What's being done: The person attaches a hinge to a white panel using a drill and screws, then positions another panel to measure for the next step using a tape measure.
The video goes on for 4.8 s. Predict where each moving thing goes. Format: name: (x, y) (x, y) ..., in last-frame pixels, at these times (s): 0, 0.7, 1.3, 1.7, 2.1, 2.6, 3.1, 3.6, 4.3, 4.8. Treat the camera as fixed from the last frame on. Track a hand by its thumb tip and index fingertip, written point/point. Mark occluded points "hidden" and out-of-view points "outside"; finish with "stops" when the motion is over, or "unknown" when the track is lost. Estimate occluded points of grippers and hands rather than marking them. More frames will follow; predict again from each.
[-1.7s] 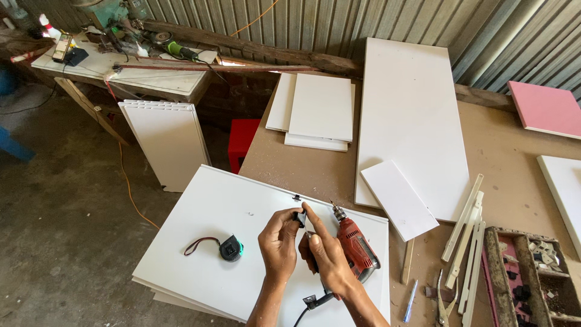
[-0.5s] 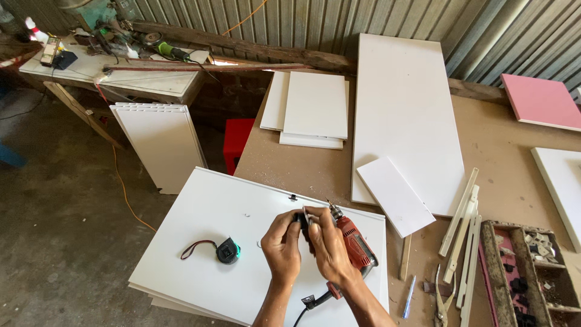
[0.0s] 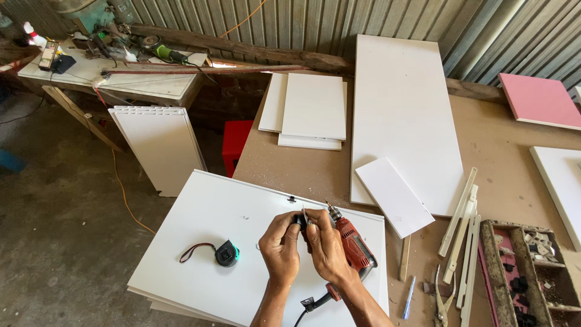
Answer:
utility knife: (307, 232) (319, 264) (320, 268) (319, 256) (323, 257) (327, 269) (330, 274) (389, 283) (427, 288) (421, 307)
small black hinge: (300, 220) (293, 215) (300, 219) (303, 220) (305, 222) (312, 222) (316, 226) (304, 236) (280, 256) (309, 210)
left hand: (293, 227)/(302, 219) (293, 225)/(293, 213) (298, 231)/(300, 223) (304, 231)/(305, 227) (307, 233)/(310, 230) (310, 237)/(312, 237) (314, 239)/(315, 234) (301, 243)/(305, 236) (284, 263)/(280, 258) (312, 216)/(309, 210)
right hand: (311, 231)/(302, 218) (318, 232)/(296, 222) (314, 229)/(297, 231) (318, 227)/(303, 232) (319, 226)/(307, 234) (322, 230)/(308, 230) (327, 233)/(314, 236) (396, 253)/(396, 239) (419, 300)/(437, 284) (362, 291)/(369, 291)

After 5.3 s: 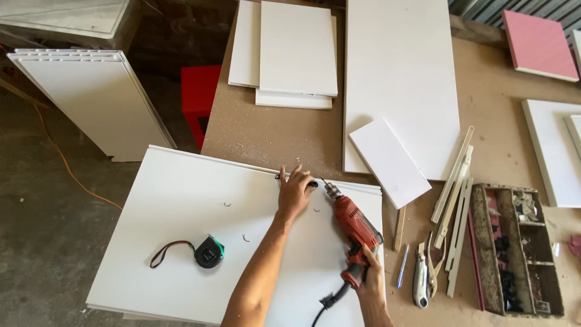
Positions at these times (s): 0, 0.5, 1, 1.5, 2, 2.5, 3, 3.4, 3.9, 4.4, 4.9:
red electric drill: (357, 232) (380, 229) (337, 181) (317, 172) (311, 169) (313, 166) (314, 163) (321, 167) (325, 170) stops
right hand: (365, 250)/(361, 246) (393, 267)/(396, 233) (347, 219)/(363, 184) (333, 210)/(346, 175) (329, 200)/(344, 167) (323, 195)/(341, 169) (323, 194)/(338, 163) (333, 201)/(337, 161) (339, 201)/(341, 161) (337, 203)/(335, 162) (335, 202)/(334, 159)

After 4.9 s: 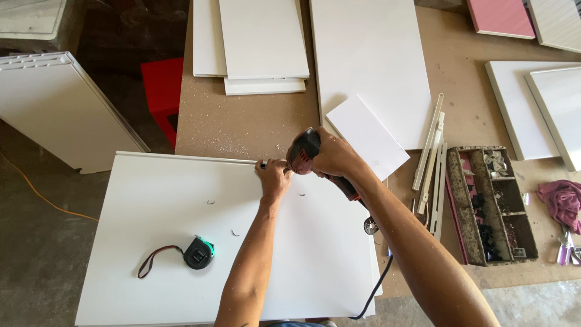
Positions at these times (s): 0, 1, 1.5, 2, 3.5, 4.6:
right hand: (318, 183)/(312, 141) (317, 181)/(312, 143) (317, 183)/(311, 145) (316, 183)/(312, 143) (316, 184)/(311, 143) (338, 167)/(315, 133)

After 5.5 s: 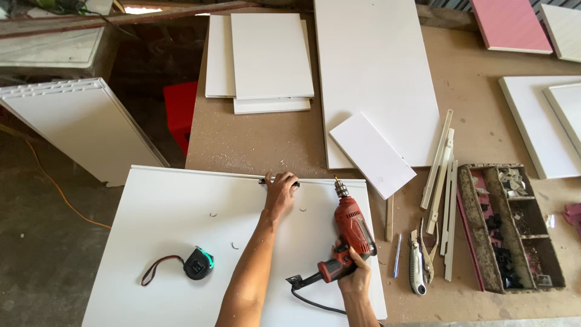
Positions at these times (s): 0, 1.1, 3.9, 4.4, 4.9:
right hand: (350, 253)/(354, 240) (536, 235)/(537, 227) (415, 189)/(410, 180) (327, 173)/(328, 174) (328, 175)/(329, 179)

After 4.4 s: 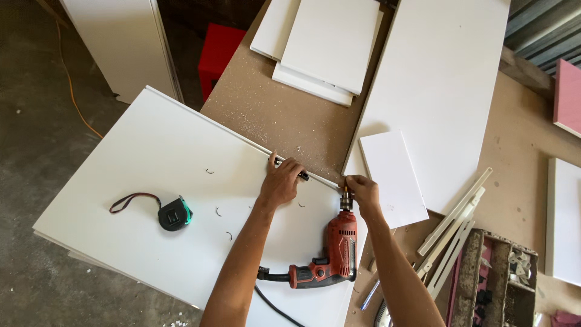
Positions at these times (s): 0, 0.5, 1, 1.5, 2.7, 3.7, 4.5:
red electric drill: (339, 251) (339, 251) (339, 251) (339, 251) (385, 254) (344, 181) (338, 174)
small screw: (346, 184) (344, 185) (344, 185) (345, 186) (340, 183) (304, 180) hidden
right hand: (343, 179)/(344, 180) (343, 181)/(342, 185) (341, 185)/(339, 190) (356, 195)/(367, 188) (378, 281)/(387, 253) (335, 213)/(356, 178) (330, 201)/(349, 162)

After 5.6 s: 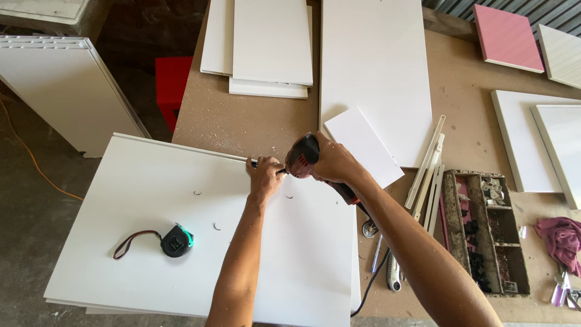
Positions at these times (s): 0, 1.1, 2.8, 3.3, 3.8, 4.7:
red electric drill: (305, 158) (305, 157) hidden hidden (440, 237) (440, 237)
small white panel: (365, 148) (365, 148) (379, 150) (397, 146) (335, 97) (307, 142)
left hand: (286, 177)/(287, 172) (288, 194)/(278, 173) (384, 194)/(370, 199) (397, 165)/(385, 167) (321, 165)/(317, 157) (270, 161)/(269, 153)

